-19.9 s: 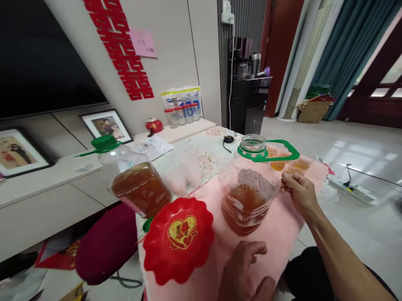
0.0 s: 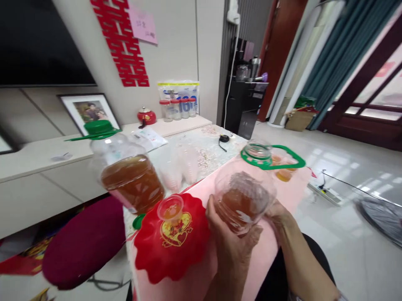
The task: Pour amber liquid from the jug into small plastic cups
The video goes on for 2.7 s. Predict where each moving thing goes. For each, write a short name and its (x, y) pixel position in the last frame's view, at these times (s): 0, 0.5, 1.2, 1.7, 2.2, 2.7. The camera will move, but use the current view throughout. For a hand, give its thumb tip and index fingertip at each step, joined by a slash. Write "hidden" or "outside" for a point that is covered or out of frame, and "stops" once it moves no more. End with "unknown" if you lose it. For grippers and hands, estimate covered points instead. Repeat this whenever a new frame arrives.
small clear plastic cup of amber liquid: (171, 212) (171, 212) (173, 214) (174, 219) (217, 276) (246, 282)
left hand: (258, 225)/(210, 199) (202, 220)/(157, 199) (183, 213)/(154, 196) (187, 222)/(157, 200) outside/(207, 239) (263, 300)/(240, 252)

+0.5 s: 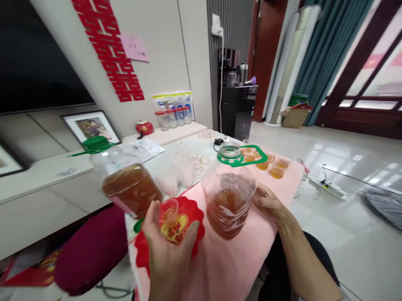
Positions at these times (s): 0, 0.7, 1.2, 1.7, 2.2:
small clear plastic cup of amber liquid: (170, 215) (169, 217) (169, 221) (209, 269) (239, 275)
left hand: (193, 219)/(152, 203) (178, 215)/(152, 202) (180, 222)/(154, 205) (223, 289)/(200, 236) (251, 288)/(232, 247)
right hand: (259, 198)/(240, 181) (266, 192)/(257, 182) (273, 196)/(268, 195) (266, 250)/(266, 255) (251, 253)/(255, 259)

